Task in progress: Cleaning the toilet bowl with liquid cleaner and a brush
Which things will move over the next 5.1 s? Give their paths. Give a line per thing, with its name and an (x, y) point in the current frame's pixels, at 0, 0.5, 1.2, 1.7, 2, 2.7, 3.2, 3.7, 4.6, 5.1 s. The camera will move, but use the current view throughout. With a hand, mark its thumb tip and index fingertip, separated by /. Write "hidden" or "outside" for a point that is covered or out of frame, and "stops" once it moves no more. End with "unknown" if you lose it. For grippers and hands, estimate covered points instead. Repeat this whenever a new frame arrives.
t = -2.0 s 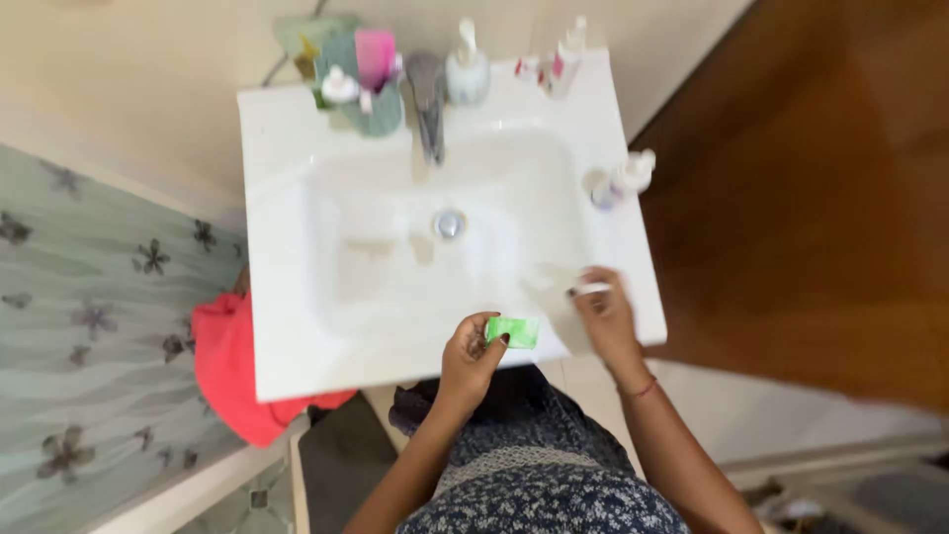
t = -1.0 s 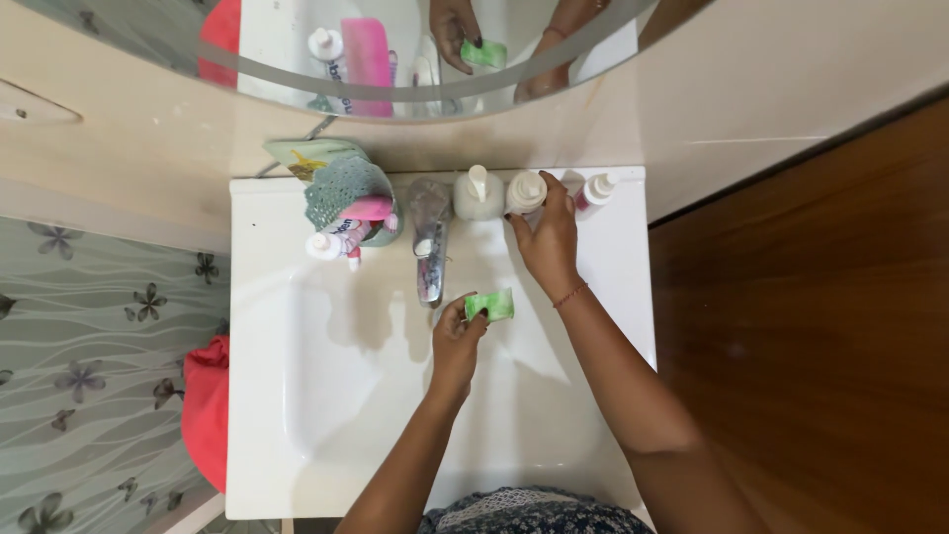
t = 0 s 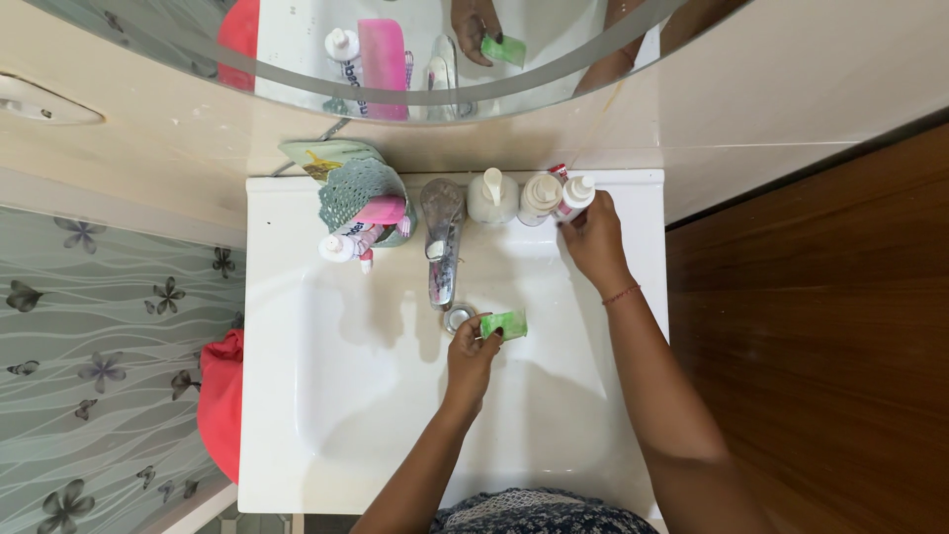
green packet: (504, 325) (506, 322) (533, 286) (573, 263) (603, 256) (595, 206) (595, 206) (595, 206) hidden hidden
small red and white tube: (559, 172) (560, 174) (593, 176) (616, 220) (619, 219) (616, 223) (614, 226) (614, 226) hidden hidden
left hand: (500, 332)/(491, 314) (502, 330)/(492, 312) (526, 292)/(516, 275) (572, 268)/(561, 244) (586, 270)/(580, 238) (578, 304)/(553, 269) (582, 492)/(594, 460) outside outside outside
right hand: (568, 225)/(578, 202) (580, 196)/(577, 193) (589, 201)/(590, 196) (591, 268)/(594, 233) (592, 272)/(598, 239) (601, 230)/(638, 176) (605, 478)/(649, 454) outside outside outside

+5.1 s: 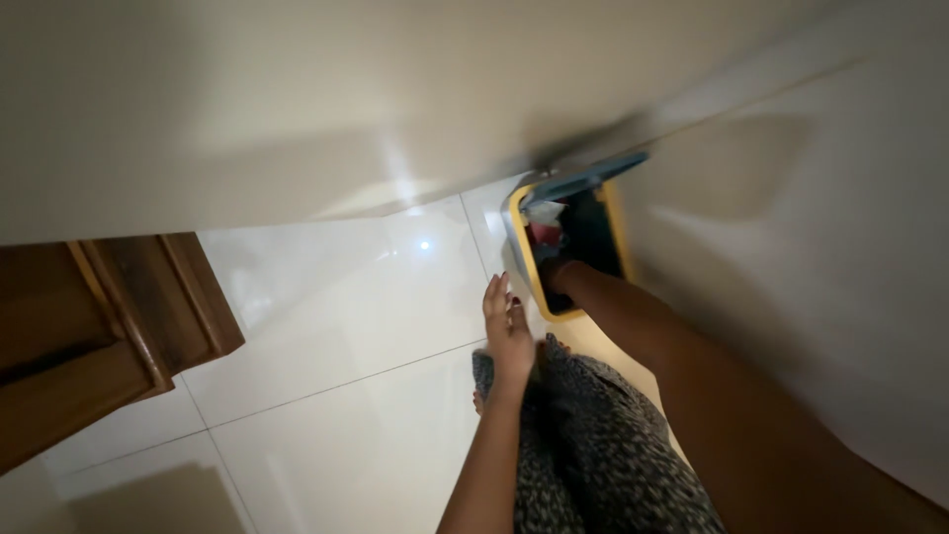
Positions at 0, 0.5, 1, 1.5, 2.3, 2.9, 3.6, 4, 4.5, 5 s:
white tissue: (568, 306) (573, 337) (578, 373) outside outside outside outside outside outside outside
left hand: (513, 302)/(502, 271) (507, 332)/(490, 302) (504, 449)/(505, 403) outside outside outside outside outside outside outside
right hand: (541, 265)/(538, 257) (532, 274)/(527, 269) (624, 363)/(603, 325) outside outside outside outside outside outside outside

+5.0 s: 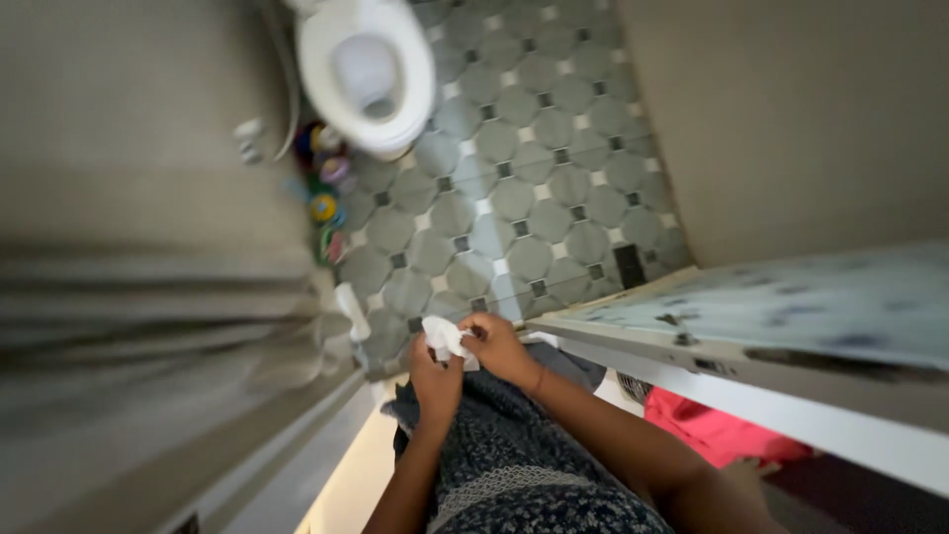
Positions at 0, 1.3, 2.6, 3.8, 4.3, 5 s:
white tissue: (448, 340) outside outside hidden hidden hidden
left hand: (453, 342)/(437, 328) outside outside outside (537, 470)/(532, 474) (484, 201)/(488, 201)
right hand: (461, 337)/(458, 324) outside outside outside (552, 470)/(548, 452) (509, 194)/(502, 179)

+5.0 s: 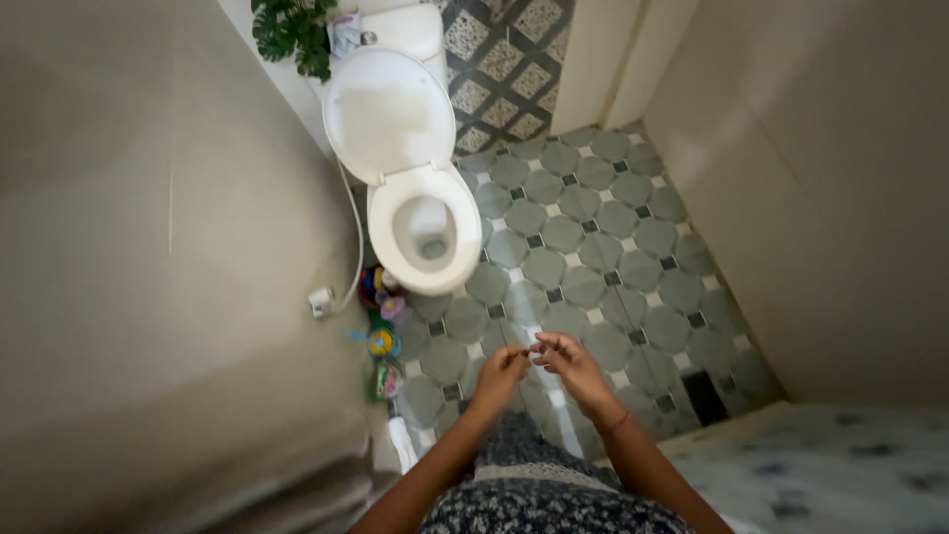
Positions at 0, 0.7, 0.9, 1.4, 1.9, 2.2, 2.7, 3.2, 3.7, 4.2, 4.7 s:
left hand: (522, 355)/(527, 352) (526, 194)/(526, 194) (499, 178)/(498, 182) (440, 90)/(427, 84) (412, 60)/(386, 66) (418, 58)/(393, 63) (426, 107)/(411, 126) (434, 231)/(424, 245) (416, 319)/(407, 331) (412, 313)/(405, 325) (410, 330)/(402, 339)
right hand: (546, 352)/(539, 335) (525, 172)/(521, 169) (497, 145)/(491, 143) (438, 83)/(431, 86) (385, 52)/(386, 46) (384, 57)/(386, 45) (401, 22)/(398, 12) (457, 194)/(452, 194) (490, 346)/(491, 344) (438, 321)/(442, 316) (388, 302)/(391, 295)

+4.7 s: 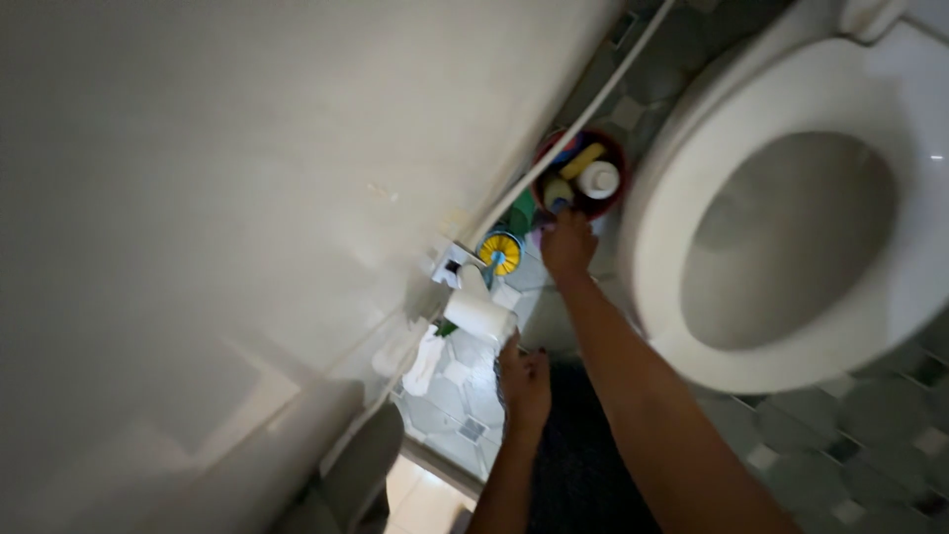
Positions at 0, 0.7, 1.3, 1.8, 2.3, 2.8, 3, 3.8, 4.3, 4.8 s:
yellow cleaner bottle with blue cap: (558, 194) (553, 193) (648, 428) (730, 423) (767, 434) (771, 417) (798, 428) (881, 270) (821, 353) (939, 275)
left hand: (540, 352)/(518, 334) (521, 370)/(507, 353) (649, 443)/(627, 386) (733, 448)/(705, 403) (776, 458)/(757, 419) (800, 482)/(769, 373) (798, 496)/(761, 362) (753, 453)/(691, 356) (720, 458)/(659, 374) (702, 460)/(642, 383)
right hand: (548, 228)/(561, 217) (553, 210)/(558, 194) (642, 460)/(659, 400) (685, 458)/(720, 392) (704, 455)/(746, 402) (758, 456)/(771, 385) (767, 464)/(797, 376) (850, 264)/(915, 256) (786, 354)/(833, 335) (896, 277)/outside

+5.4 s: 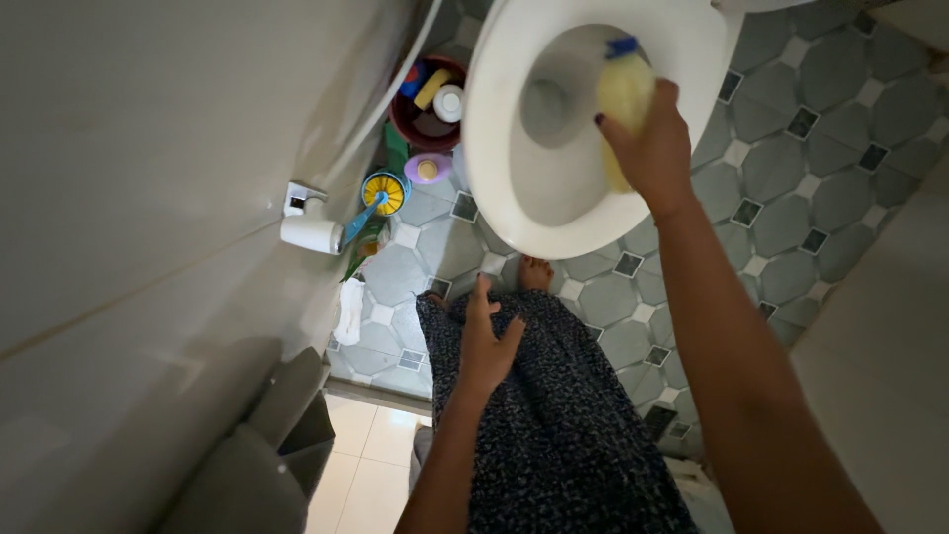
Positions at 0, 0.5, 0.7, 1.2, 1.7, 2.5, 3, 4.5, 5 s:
yellow cleaner bottle with blue cap: (624, 107) (640, 206) (647, 207) (599, 212) (415, 200) (416, 121) (425, 116) stops
blue and yellow toilet brush: (374, 206) (374, 206) (374, 206) (374, 206) (374, 206) (374, 206) (383, 219) (577, 201) (553, 106)
left hand: (518, 316)/(479, 276) (501, 322)/(461, 283) (502, 324)/(463, 286) (495, 328)/(456, 296) (462, 318)/(418, 290) (387, 246)/(353, 239) (402, 272)/(382, 263) (463, 331)/(435, 295) (513, 277)/(481, 251)
right hand: (598, 119)/(650, 88) (614, 211)/(660, 201) (625, 212)/(669, 202) (573, 225)/(627, 194) (405, 215)/(426, 180) (422, 136)/(430, 122) (384, 214)/(405, 208) (602, 294)/(603, 263) (561, 169)/(566, 170)

